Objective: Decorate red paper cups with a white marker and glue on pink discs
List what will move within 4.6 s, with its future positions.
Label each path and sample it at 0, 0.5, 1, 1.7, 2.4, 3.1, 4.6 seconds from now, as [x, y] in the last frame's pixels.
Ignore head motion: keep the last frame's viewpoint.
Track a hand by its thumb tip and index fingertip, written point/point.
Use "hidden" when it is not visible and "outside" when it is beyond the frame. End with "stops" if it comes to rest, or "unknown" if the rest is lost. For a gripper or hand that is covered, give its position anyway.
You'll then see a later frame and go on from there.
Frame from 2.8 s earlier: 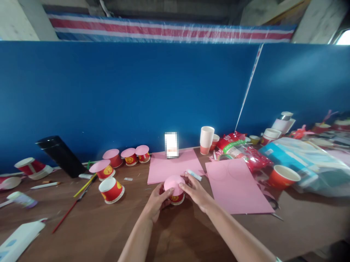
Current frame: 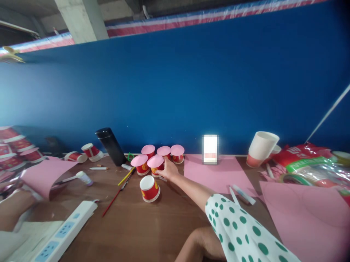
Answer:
red paper cup with gold emblem: [149, 188] [149, 188] [152, 187] [244, 200] [216, 197] [216, 199] [220, 205]
right hand: [155, 172]/[161, 160] [160, 177]/[163, 166] [149, 194]/[155, 172] [261, 208]/[254, 187] [256, 199]/[249, 188] [249, 196]/[243, 190] unknown

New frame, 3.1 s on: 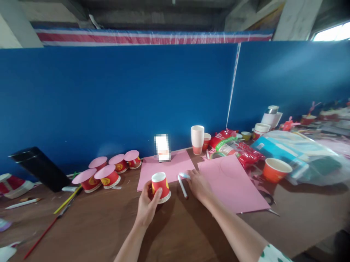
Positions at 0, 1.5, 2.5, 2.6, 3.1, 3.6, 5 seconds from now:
white marker: [182, 186] [182, 186] [182, 186] [182, 186] [178, 181] [192, 171] [195, 170]
small white glue stick: [185, 175] hidden [192, 169] [191, 169] [202, 167] stops
pink paper sheet with traced circles: [232, 184] [232, 184] [232, 184] [232, 184] [232, 184] [237, 190] [239, 188]
left hand: [161, 188]/[157, 180] [158, 192]/[149, 180] [162, 190]/[151, 181] [162, 190]/[151, 180] [158, 189]/[150, 180] [157, 189]/[150, 181] [101, 192]/[76, 198]

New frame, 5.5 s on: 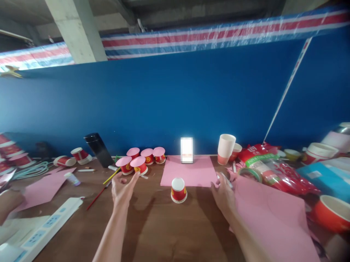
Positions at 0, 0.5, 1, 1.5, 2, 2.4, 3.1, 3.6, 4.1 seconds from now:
white marker: [219, 180] [218, 179] [221, 179] [216, 178] [204, 181] [202, 180] [197, 185] [195, 183] [195, 183]
right hand: [215, 181]/[216, 173] [215, 182]/[217, 173] [225, 181]/[225, 179] [219, 184]/[220, 182] [205, 189]/[203, 187] [204, 188]/[203, 186] [200, 195]/[198, 181] [198, 197]/[192, 187] [197, 197]/[191, 188]

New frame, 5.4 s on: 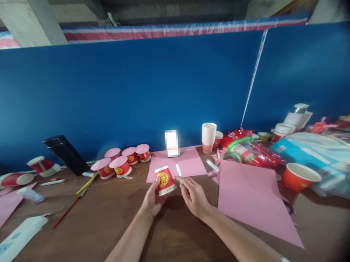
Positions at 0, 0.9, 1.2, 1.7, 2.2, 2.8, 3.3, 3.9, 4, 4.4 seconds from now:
red paper cup with gold emblem: [165, 180] [171, 176] [171, 176] [174, 176] [176, 177] [170, 177] [172, 177] [175, 178] [170, 175] [166, 175]
white marker: [179, 172] [187, 170] [188, 170] [187, 169] [191, 167] [190, 168] [187, 170] [189, 169] [190, 167] [192, 169]
left hand: [161, 178]/[165, 175] [166, 179]/[167, 168] [167, 178]/[167, 170] [173, 184]/[168, 171] [173, 183]/[170, 172] [171, 181]/[167, 173] [172, 182]/[168, 172] [172, 182]/[169, 172] [168, 179]/[168, 174] [162, 177]/[163, 176]
right hand: [183, 186]/[175, 177] [183, 181]/[183, 172] [185, 180]/[184, 170] [184, 181]/[183, 172] [188, 176]/[187, 168] [191, 177]/[186, 169] [183, 182]/[184, 171] [187, 178]/[186, 169] [190, 177]/[186, 169] [190, 180]/[188, 169]

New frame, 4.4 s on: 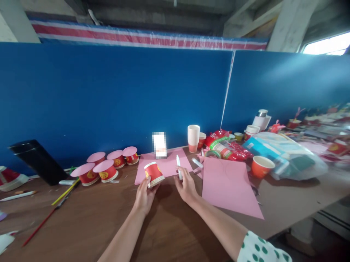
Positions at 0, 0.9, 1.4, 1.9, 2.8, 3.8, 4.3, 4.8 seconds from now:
white marker: [179, 167] [173, 178] [170, 178] [171, 177] [185, 171] [184, 177] [184, 177] [183, 180]
right hand: [177, 177]/[175, 167] [175, 185]/[168, 176] [171, 188]/[165, 180] [173, 189]/[166, 185] [174, 186]/[183, 170] outside [186, 195]/[178, 188] [187, 176]/[185, 177]

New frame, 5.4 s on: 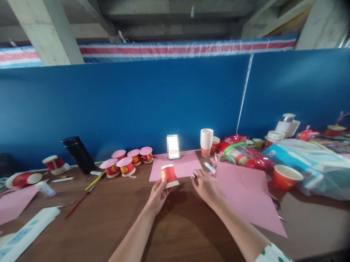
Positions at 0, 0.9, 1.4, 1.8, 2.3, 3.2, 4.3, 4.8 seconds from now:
red paper cup with gold emblem: [170, 176] [172, 180] [172, 181] [172, 180] [173, 180] [174, 182] stops
white marker: [194, 175] [187, 188] [187, 189] [186, 188] [187, 186] [192, 181] [194, 179] [195, 178]
right hand: [195, 177]/[193, 176] [185, 189]/[180, 187] [184, 190]/[180, 187] [184, 190]/[180, 187] [185, 188]/[182, 185] [190, 182]/[186, 182] [192, 179]/[188, 182] [193, 178]/[189, 182]

